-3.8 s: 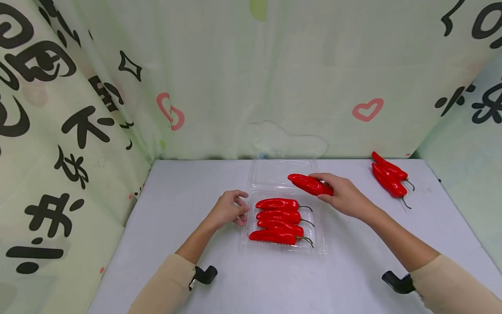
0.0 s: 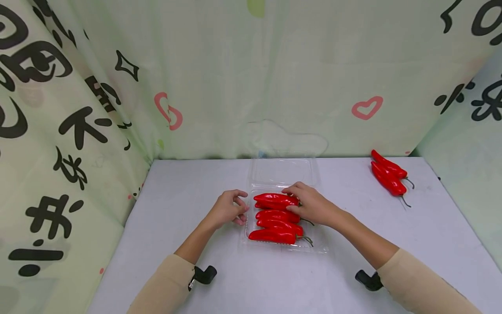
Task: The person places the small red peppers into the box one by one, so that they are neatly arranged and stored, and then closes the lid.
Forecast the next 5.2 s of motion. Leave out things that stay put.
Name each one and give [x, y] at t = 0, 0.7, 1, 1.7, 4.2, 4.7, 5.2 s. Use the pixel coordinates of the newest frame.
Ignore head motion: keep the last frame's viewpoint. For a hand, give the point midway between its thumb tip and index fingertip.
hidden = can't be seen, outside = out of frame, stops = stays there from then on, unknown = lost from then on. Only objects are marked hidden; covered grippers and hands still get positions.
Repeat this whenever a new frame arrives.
right hand: [294, 201] [304, 194] [324, 184] [364, 175] [399, 183] stops

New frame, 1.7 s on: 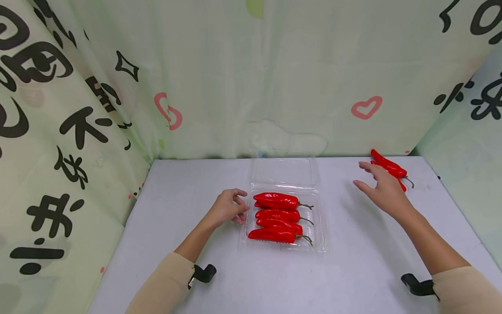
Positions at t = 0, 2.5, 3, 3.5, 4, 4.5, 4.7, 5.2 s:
small red pepper: hidden [385, 178] [385, 178] [383, 178] [382, 178] [373, 178] [370, 177] [358, 179]
right hand: [364, 174] [398, 182] [397, 182] [397, 183] [394, 182] [385, 182] [381, 183] [369, 184]

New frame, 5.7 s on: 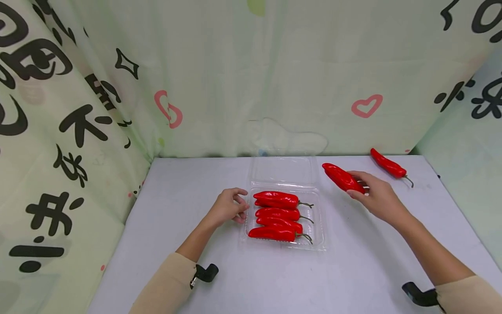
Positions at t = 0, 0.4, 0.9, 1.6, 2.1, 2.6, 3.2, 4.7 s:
small red pepper: [344, 179] [330, 182] [311, 186] [291, 194] [283, 201] [280, 204] [277, 206] [276, 209]
right hand: [355, 184] [343, 185] [326, 190] [307, 197] [297, 202] [295, 205] [294, 208] [293, 209]

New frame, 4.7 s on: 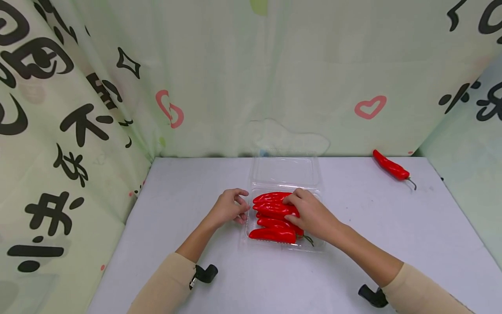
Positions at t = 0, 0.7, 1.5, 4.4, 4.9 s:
right hand: [295, 211] [302, 207] [333, 193] unknown

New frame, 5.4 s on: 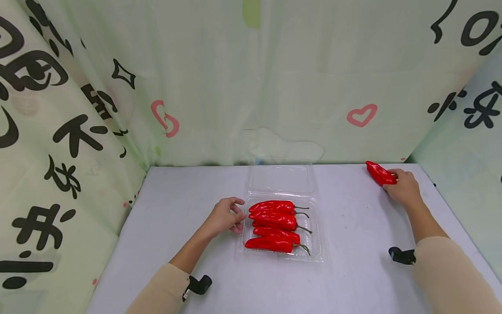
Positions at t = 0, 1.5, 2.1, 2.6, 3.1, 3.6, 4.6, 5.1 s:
small red pepper: [381, 174] [351, 180] [332, 186] [317, 193] [301, 202] [289, 212] [275, 228] [273, 228]
right hand: [395, 179] [362, 183] [346, 189] [330, 195] [314, 204] [301, 214] [289, 228] [289, 229]

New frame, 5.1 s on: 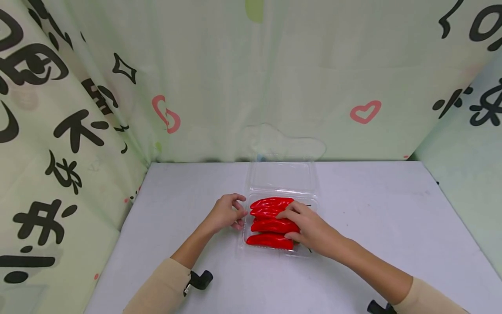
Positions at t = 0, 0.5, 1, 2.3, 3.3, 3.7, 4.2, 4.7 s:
right hand: [290, 227] [289, 228] [292, 228] [293, 229] [294, 226] [297, 219] [300, 206] [303, 191]

